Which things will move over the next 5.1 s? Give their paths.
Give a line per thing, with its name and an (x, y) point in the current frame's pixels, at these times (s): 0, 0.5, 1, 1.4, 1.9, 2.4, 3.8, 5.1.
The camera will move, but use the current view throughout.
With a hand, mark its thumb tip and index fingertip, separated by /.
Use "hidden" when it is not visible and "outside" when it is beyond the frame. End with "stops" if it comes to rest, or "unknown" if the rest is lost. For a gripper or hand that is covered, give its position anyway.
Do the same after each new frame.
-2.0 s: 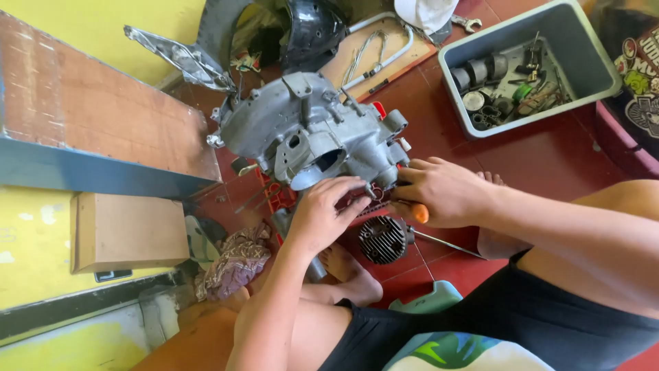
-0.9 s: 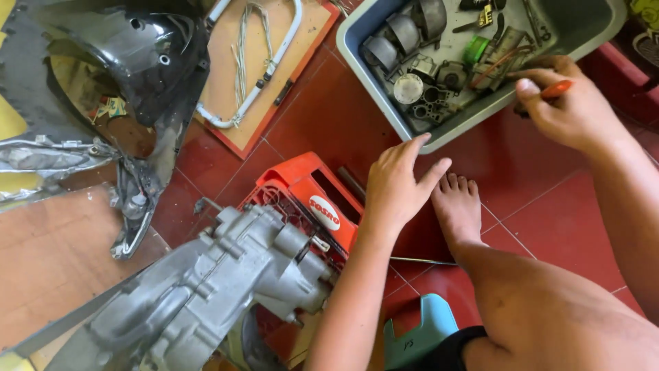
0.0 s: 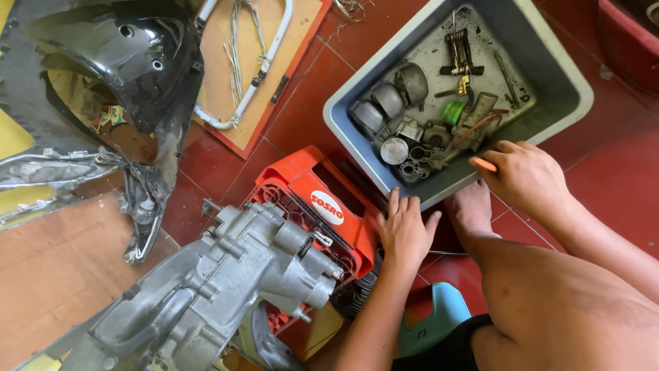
orange-handled tool: (486, 166) (479, 80) (474, 45) (473, 63) (420, 162) (426, 166) (427, 158) (463, 154)
folding hex key multi-tool: (459, 54) (459, 54) (462, 51) (452, 70) (404, 143) (401, 146) (403, 161) (453, 166)
left hand: (438, 213)/(417, 205) (429, 207)/(418, 207) (430, 206)/(417, 206) (429, 172)/(421, 165) (400, 157)/(399, 150) (399, 164)/(400, 163) (369, 171)/(397, 153) (420, 171)/(428, 148)
right hand: (474, 163)/(490, 170) (489, 90)/(485, 88) (458, 63)/(478, 54) (452, 83)/(462, 82) (410, 166)/(408, 145) (414, 170)/(434, 167) (422, 164)/(411, 149) (444, 174)/(436, 160)

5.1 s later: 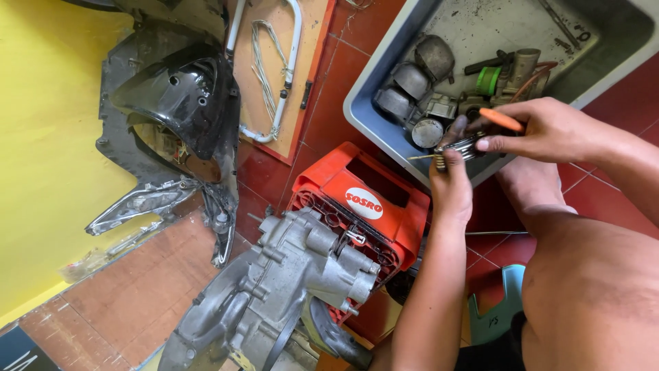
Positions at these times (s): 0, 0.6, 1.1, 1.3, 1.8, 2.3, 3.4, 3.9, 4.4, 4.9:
orange-handled tool: (504, 122) (485, 139) (474, 134) (478, 129) (481, 131) (484, 126) (415, 258) outside outside outside
folding hex key multi-tool: (460, 150) (451, 146) (444, 145) (447, 142) (453, 143) (450, 140) (373, 282) outside outside outside
left hand: (449, 152)/(461, 122) (431, 141)/(428, 127) (425, 137)/(418, 134) (424, 135)/(417, 128) (421, 154)/(430, 140) (469, 143)/(464, 126) (351, 305)/(351, 263) outside outside outside
right hand: (482, 149)/(474, 133) (469, 153)/(487, 154) (464, 148)/(473, 142) (463, 143)/(485, 147) (469, 144)/(483, 145) (474, 142)/(479, 143) (403, 288)/(426, 273) outside outside outside

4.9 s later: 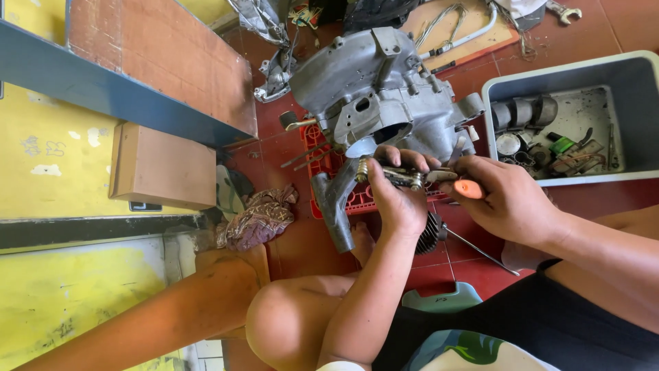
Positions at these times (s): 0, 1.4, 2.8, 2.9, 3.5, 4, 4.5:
orange-handled tool: (466, 189) (414, 208) (485, 161) (479, 161) (466, 193) (453, 205) (465, 171)
folding hex key multi-tool: (393, 176) (382, 204) (391, 168) (391, 165) (395, 168) (392, 176) (416, 188)
left hand: (369, 160)/(398, 165) (359, 193)/(373, 196) (352, 159)/(397, 161) (355, 155)/(396, 155) (366, 142)/(403, 160) (357, 149)/(402, 173) (389, 163)/(441, 175)
right hand: (449, 192)/(454, 178) (407, 222)/(416, 211) (452, 167)/(454, 153) (446, 171)/(445, 151) (443, 214)/(446, 175) (435, 211)/(431, 190) (436, 209)/(457, 179)

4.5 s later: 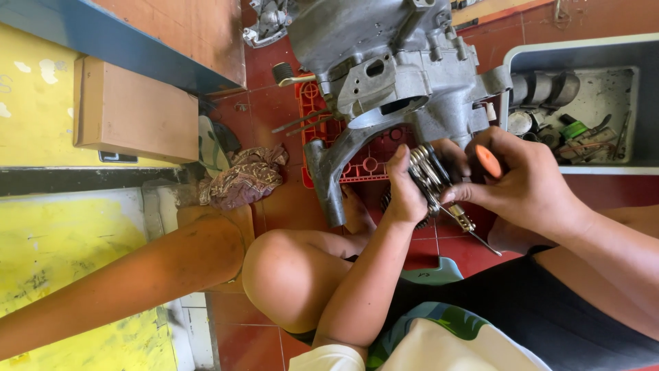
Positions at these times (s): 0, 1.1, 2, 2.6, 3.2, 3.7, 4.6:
orange-handled tool: (488, 163) (474, 189) (491, 160) (471, 207) (453, 236) (456, 236) (464, 228)
folding hex key multi-tool: (429, 177) (443, 187) (372, 165) (396, 160) (392, 166) (403, 170) (408, 169)
left hand: (404, 146)/(461, 166) (430, 174)/(459, 190) (326, 156)/(368, 142) (357, 139)/(392, 135) (353, 139)/(392, 140) (366, 144)/(398, 142) (367, 140)/(407, 141)
right hand: (449, 203)/(477, 171) (452, 189)/(481, 175) (446, 178)/(440, 153) (449, 204)/(439, 167) (443, 213)/(426, 186) (441, 214)/(433, 174) (445, 204)/(436, 186)

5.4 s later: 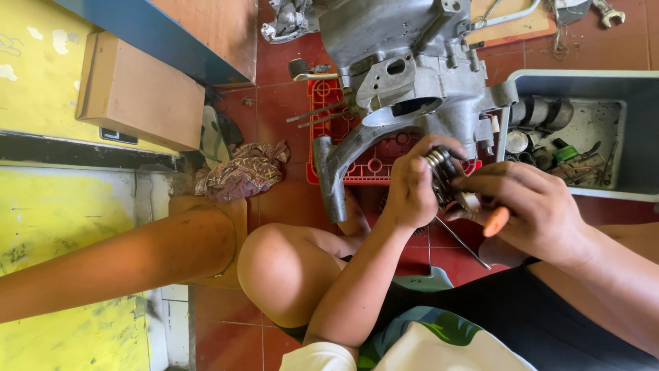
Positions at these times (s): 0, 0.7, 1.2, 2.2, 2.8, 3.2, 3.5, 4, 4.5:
orange-handled tool: (496, 221) (508, 168) (490, 190) (489, 186) (489, 178) (477, 195) (483, 198) (486, 201) (487, 168)
folding hex key multi-tool: (443, 173) (450, 162) (443, 161) (400, 154) (411, 161) (419, 158) (422, 180) (424, 185) (406, 159)
left hand: (418, 165)/(462, 160) (433, 161)/(467, 152) (415, 144)/(451, 145) (354, 130)/(396, 136) (383, 134)/(399, 133) (385, 123)/(438, 115) (414, 131)/(424, 166) (411, 135)/(436, 162) (354, 134)/(393, 136)
right hand: (458, 217)/(462, 184) (464, 192)/(473, 135) (476, 181)/(463, 152) (462, 184)/(469, 170) (454, 195)/(446, 169) (460, 191)/(461, 165) (460, 201)/(460, 172) (462, 211)/(461, 185) (457, 180)/(442, 147)

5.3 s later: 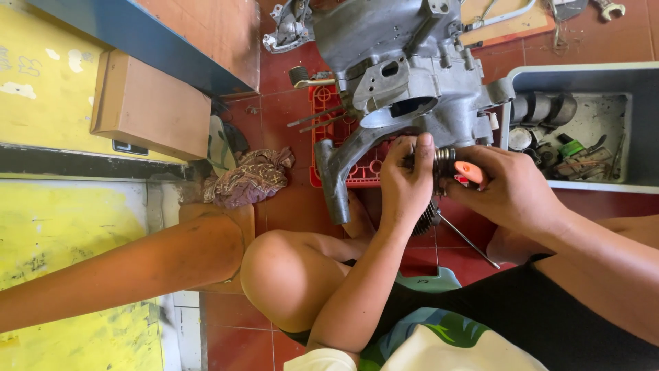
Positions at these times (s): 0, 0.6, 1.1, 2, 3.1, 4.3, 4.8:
orange-handled tool: (468, 172) (478, 153) (461, 171) (455, 195) (456, 202) (446, 211) (471, 207)
folding hex key multi-tool: (437, 162) (424, 163) (405, 165) (399, 166) (393, 159) (390, 161) (401, 152)
left hand: (427, 139)/(431, 161) (392, 128)/(410, 147) (374, 130)/(405, 144) (353, 132)/(398, 149) (353, 132)/(390, 134) (348, 133)/(375, 135) (371, 136)/(378, 129)
right hand: (454, 187)/(452, 167) (451, 165)/(450, 137) (435, 206)/(440, 172) (439, 201)/(425, 171) (439, 203)/(433, 181) (426, 212)/(427, 185) (446, 201)/(445, 177)

